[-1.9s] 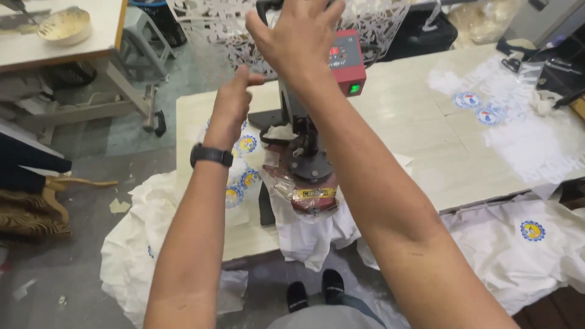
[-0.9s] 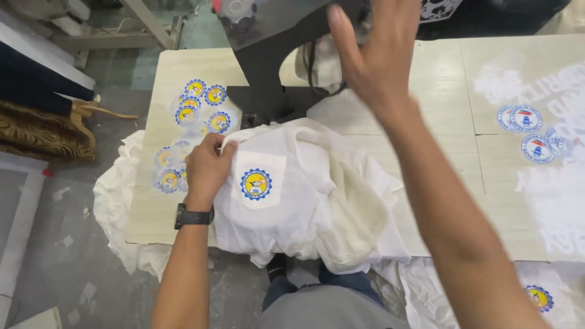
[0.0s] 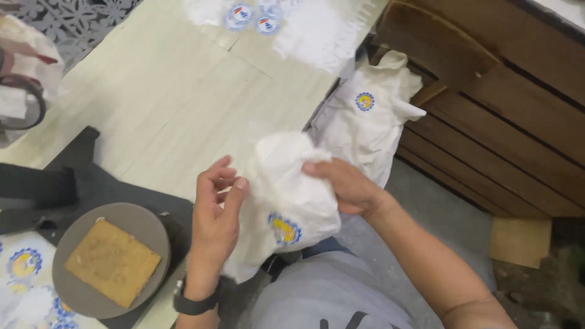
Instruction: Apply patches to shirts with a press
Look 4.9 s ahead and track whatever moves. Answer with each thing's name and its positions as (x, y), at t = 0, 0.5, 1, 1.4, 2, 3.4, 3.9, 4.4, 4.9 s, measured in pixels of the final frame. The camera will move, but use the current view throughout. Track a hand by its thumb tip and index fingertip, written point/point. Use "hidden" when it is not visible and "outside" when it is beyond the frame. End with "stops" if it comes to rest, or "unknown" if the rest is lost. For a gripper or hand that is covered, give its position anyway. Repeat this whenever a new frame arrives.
white shirt with yellow and blue logo: (283, 201) (416, 65) (359, 119) (353, 131) (363, 130) hidden (365, 126) stops
left hand: (242, 185)/(237, 177) (371, 150)/(362, 121) (367, 145)/(354, 122) (362, 148)/(347, 130) (348, 168)/(341, 158) outside outside outside outside
right hand: (305, 169)/(285, 169) outside (402, 72)/(391, 81) (392, 73)/(383, 79) (420, 82)/(412, 85) outside outside outside outside

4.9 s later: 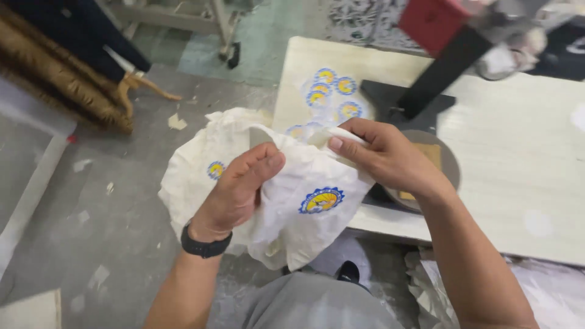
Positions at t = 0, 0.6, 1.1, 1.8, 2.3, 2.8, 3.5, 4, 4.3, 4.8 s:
red and black heat press swing head with lever: (484, 32) (484, 32) (484, 32) (484, 32) (484, 32) (484, 32) (484, 32) (484, 32) (466, 24) (523, 66)
white shirt with yellow and blue logo: (306, 201) (503, 245) outside (493, 226) (449, 189) (470, 183) (482, 183) (490, 191) (480, 187) (518, 256)
left hand: (278, 156)/(274, 173) (499, 185)/(484, 196) outside/(571, 284) (423, 199)/(400, 203) (397, 144)/(378, 156) (425, 159)/(416, 145) (450, 174)/(442, 147) (458, 182)/(457, 154) (455, 180)/(449, 153) outside
right hand: (334, 141)/(332, 141) (537, 245)/(537, 246) outside/(561, 229) (539, 202)/(545, 185) (456, 187)/(467, 190) (464, 172)/(458, 159) (453, 187)/(442, 163) outside outside outside

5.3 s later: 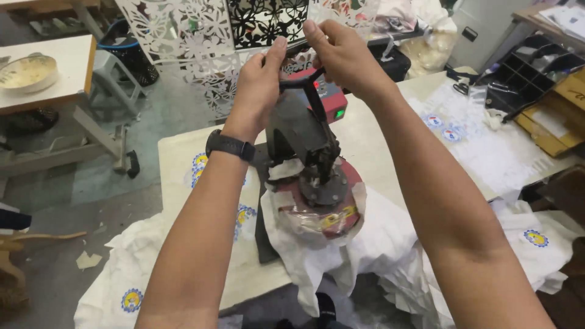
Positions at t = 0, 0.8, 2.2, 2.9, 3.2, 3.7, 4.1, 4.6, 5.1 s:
red and black heat press swing head with lever: (309, 151) (304, 161) (292, 156) (291, 158) (292, 150) (289, 151) (283, 151) (285, 149) (293, 156)
left hand: (283, 38)/(281, 72) (329, 182)/(326, 233) (308, 203)/(301, 221) (307, 205)/(301, 222) (309, 202)/(302, 222) (311, 200)/(304, 225) (309, 199)/(304, 227) (310, 198)/(304, 226) (306, 201)/(300, 228)
right hand: (306, 28)/(314, 50) (341, 199)/(347, 234) (329, 100)/(321, 91) (328, 117)/(323, 108) (321, 205)/(326, 214) (314, 206)/(327, 219) stops

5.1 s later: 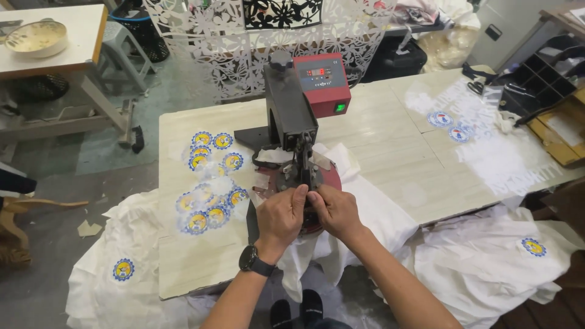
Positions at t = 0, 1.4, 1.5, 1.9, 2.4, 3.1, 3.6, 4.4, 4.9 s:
red and black heat press swing head with lever: (297, 142) (294, 141) (293, 141) (295, 140) (295, 146) (297, 139) (299, 134) (293, 138) (309, 111)
left hand: (304, 186)/(296, 212) (308, 188)/(299, 213) (307, 190)/(299, 212) (305, 194)/(297, 207) (302, 195)/(290, 212) (307, 202)/(299, 203) (326, 243)/(309, 229) (238, 41)/(259, 61) (248, 186)/(246, 186)
right hand: (311, 194)/(322, 204) (310, 196)/(322, 207) (310, 197)/(322, 207) (314, 190)/(325, 200) (332, 91)/(326, 78) (316, 199)/(312, 196) (337, 221)/(329, 208) (233, 34)/(266, 26) unknown

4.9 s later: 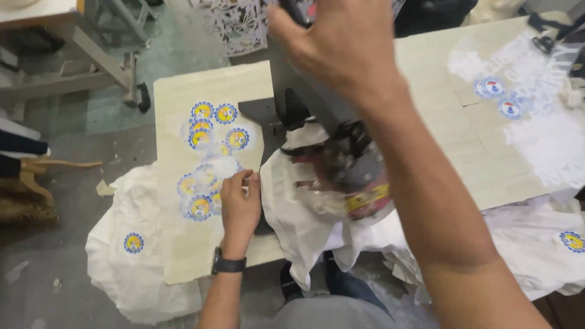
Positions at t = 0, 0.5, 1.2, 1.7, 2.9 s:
red and black heat press swing head with lever: (331, 80) (352, 45) (326, 18) (326, 18) hidden
white shirt with yellow and blue logo: (320, 224) (343, 198) (325, 193) (352, 195) (502, 247)
left hand: (254, 176)/(253, 172) (274, 151)/(265, 170) (280, 143)/(272, 148) (337, 151)/(339, 154) (575, 252)/outside

